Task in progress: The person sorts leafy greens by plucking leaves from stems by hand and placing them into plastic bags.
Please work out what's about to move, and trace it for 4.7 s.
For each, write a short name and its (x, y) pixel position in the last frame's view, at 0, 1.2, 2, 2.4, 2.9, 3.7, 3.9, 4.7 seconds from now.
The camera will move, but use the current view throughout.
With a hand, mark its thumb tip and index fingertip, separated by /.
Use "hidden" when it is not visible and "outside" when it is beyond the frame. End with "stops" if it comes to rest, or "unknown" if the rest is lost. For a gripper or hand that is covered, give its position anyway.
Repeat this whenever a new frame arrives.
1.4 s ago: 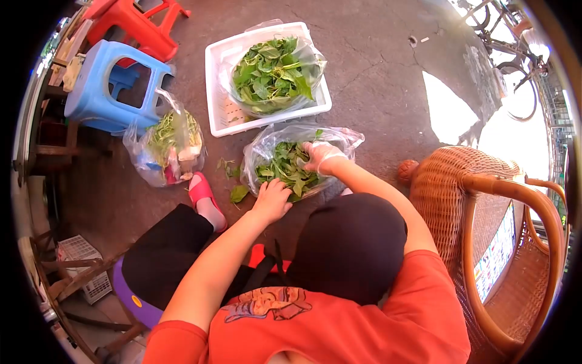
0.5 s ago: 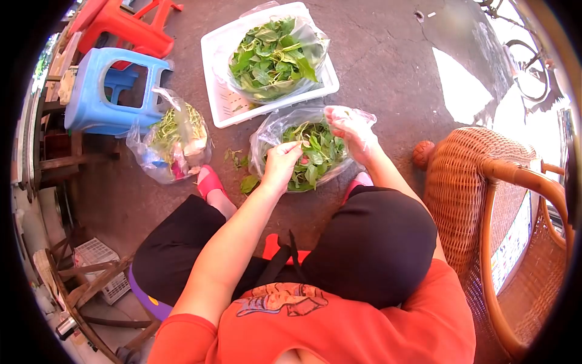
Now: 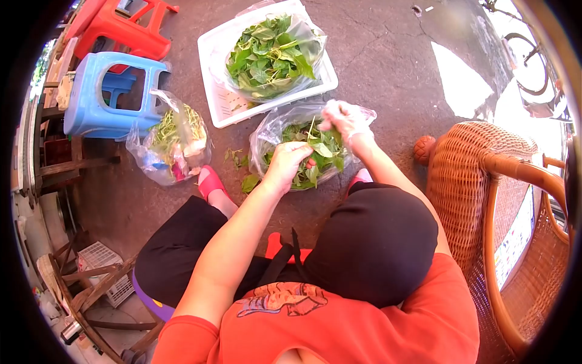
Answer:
leafy green sprig: (318, 146) (304, 146) hidden hidden hidden hidden hidden hidden
leafy green sprig: hidden hidden (310, 144) (305, 119) (302, 128) (303, 94) (269, 27) hidden
left hand: (309, 148)/(317, 153) (299, 135)/(298, 132) (280, 141)/(278, 139) (297, 142)/(298, 141) (304, 140)/(304, 139) (284, 128)/(284, 131) (239, 119)/(241, 121) (168, 122)/(159, 118)
right hand: (323, 113)/(321, 118) (306, 154)/(311, 158) (309, 142)/(323, 138) (311, 128)/(305, 128) (306, 130)/(306, 134) (297, 100)/(301, 102) (262, 46)/(261, 29) (296, 133)/(300, 132)

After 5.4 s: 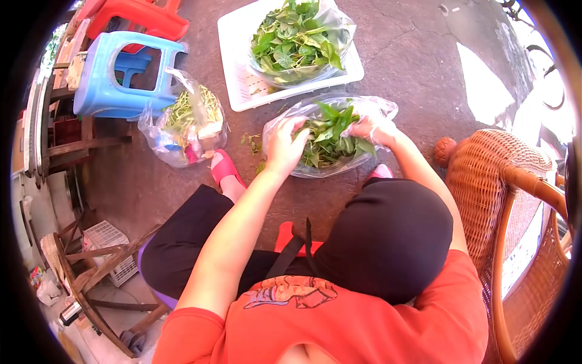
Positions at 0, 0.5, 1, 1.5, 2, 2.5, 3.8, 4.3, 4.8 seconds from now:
handful of green leaves: (335, 122) (325, 130) (327, 125) (327, 132) (326, 137) (337, 128) (334, 132) (331, 128) (328, 139)
left hand: (306, 133)/(303, 124) (303, 129)/(305, 122) (306, 124)/(310, 121) (319, 126)/(319, 132) (313, 120)/(316, 127) (184, 103)/(185, 107) (322, 115)/(326, 116) (316, 103)/(319, 102) (307, 112)/(306, 111)
right hand: (345, 132)/(339, 122) (348, 125)/(345, 112) (325, 128)/(329, 123) (323, 124)/(325, 122) (323, 116)/(326, 122) (335, 106)/(334, 110) (328, 117)/(334, 121) (327, 110)/(319, 107) (321, 123)/(322, 120)

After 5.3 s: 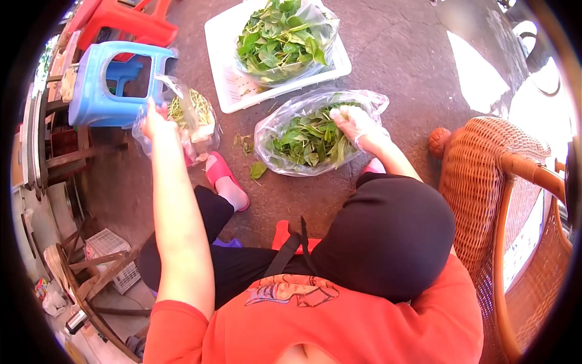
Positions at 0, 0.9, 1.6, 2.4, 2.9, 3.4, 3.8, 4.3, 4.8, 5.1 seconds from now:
handful of green leaves: (340, 135) (351, 128) (359, 129) (337, 137) (354, 116) (336, 132) (329, 139) (316, 132) outside (280, 18)
long leafy stem: hidden (320, 140) (311, 103) (319, 104) (301, 91) (315, 101) (298, 97) (292, 109) (221, 108) (215, 118)
left hand: (154, 100)/(154, 104) (318, 144)/(319, 139) (305, 116)/(305, 116) (318, 104)/(313, 100) (296, 85)/(296, 87) (313, 106)/(313, 106) (292, 92)/(299, 96) (277, 107)/(282, 108) (210, 109)/(214, 108) (204, 120)/(208, 120)
right hand: (332, 112)/(337, 119) (356, 104)/(354, 99) (361, 105)/(359, 100) (324, 129)/(329, 130) (357, 91)/(360, 90) (326, 105)/(329, 113) (316, 119)/(318, 122) (312, 100)/(315, 105) (270, 6)/outside (274, 23)/(286, 5)

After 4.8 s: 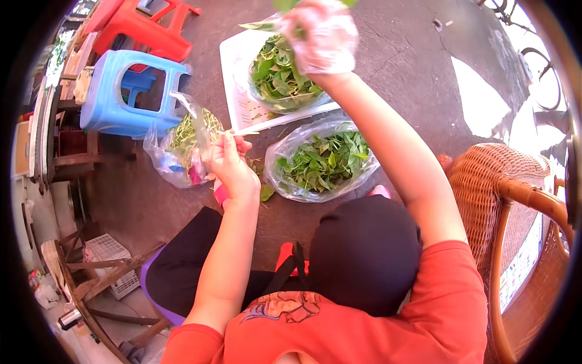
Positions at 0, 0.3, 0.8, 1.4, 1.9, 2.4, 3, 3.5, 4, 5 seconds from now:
handful of green leaves: (293, 20) (295, 46) stops
long leafy stem: (236, 134) (229, 142) (190, 135) hidden hidden hidden hidden hidden hidden hidden
bunch of leafy sprigs: hidden hidden hidden (338, 160) (324, 155) (322, 160) (329, 168) (334, 169) (348, 168) (362, 150)
bunch of thin stripped stems: hidden hidden hidden hidden hidden hidden hidden hidden (305, 175) (300, 151)
left hand: (227, 135)/(231, 133) (219, 143)/(222, 143) (181, 133)/(174, 135) (315, 210)/(316, 197) (312, 165)/(314, 161) (322, 171)/(326, 170) (329, 170)/(326, 164) (322, 169)/(321, 170) (307, 167)/(307, 165) (309, 153)/(309, 153)
right hand: (290, 40)/(295, 24) (291, 55)/(302, 36) (368, 106)/(367, 107) (360, 154)/(355, 149) (344, 157)/(344, 142) (340, 166)/(331, 154) (333, 170)/(335, 167) (346, 146)/(348, 147) (350, 162)/(355, 161) (347, 148)/(345, 144)

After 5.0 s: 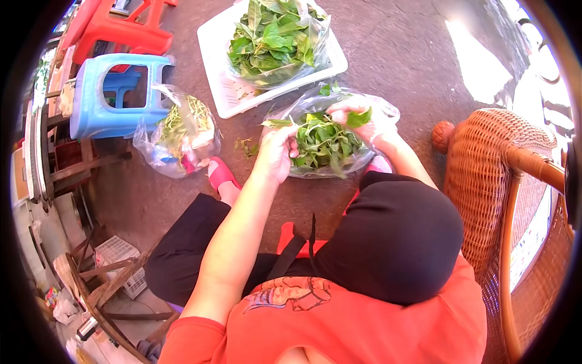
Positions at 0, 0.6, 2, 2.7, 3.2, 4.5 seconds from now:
bunch of leafy sprigs: (353, 118) (321, 120) (356, 116) (350, 141) (389, 116) (309, 56)
bunch of thin stripped stems: (284, 126) (297, 122) (296, 152) (318, 142) (268, 159) (278, 89)
left hand: (293, 127)/(294, 127) (302, 117)/(300, 119) (292, 138)/(290, 134) (323, 141)/(323, 139) (254, 160)/(267, 162) (275, 94)/(272, 83)
right hand: (335, 118)/(333, 114) (327, 102)/(335, 110) (351, 108)/(354, 109) (343, 142)/(344, 140) (306, 143)/(326, 132) (315, 71)/(322, 68)

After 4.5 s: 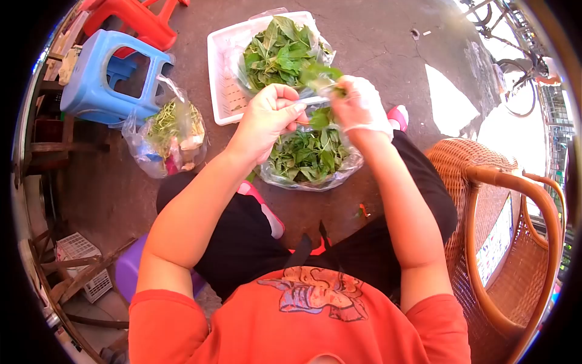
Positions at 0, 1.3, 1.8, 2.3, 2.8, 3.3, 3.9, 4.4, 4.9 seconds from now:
bunch of leafy sprigs: (323, 82) (287, 113) (287, 51) (284, 54) stops
bunch of thin stripped stems: (298, 103) (249, 92) (204, 107) (147, 109) (164, 122) stops
small leafy sprig: hidden hidden hidden hidden (312, 150) (326, 146) (289, 149) (288, 124) (284, 123)
left hand: (303, 106)/(299, 97) (224, 86)/(223, 83) (166, 99)/(169, 92) (122, 110)/(127, 107) (198, 85)/(199, 78) (272, 142)/(276, 135) (289, 149)/(292, 153) (283, 129)/(285, 131) (282, 128)/(286, 130)
right hand: (332, 95)/(336, 94) (267, 124)/(270, 117) (267, 44)/(281, 31) (248, 19)/(258, 13) (312, 146)/(315, 145) (324, 151)/(331, 142) (292, 163)/(297, 144) (301, 129)/(297, 130) (288, 131)/(285, 142)

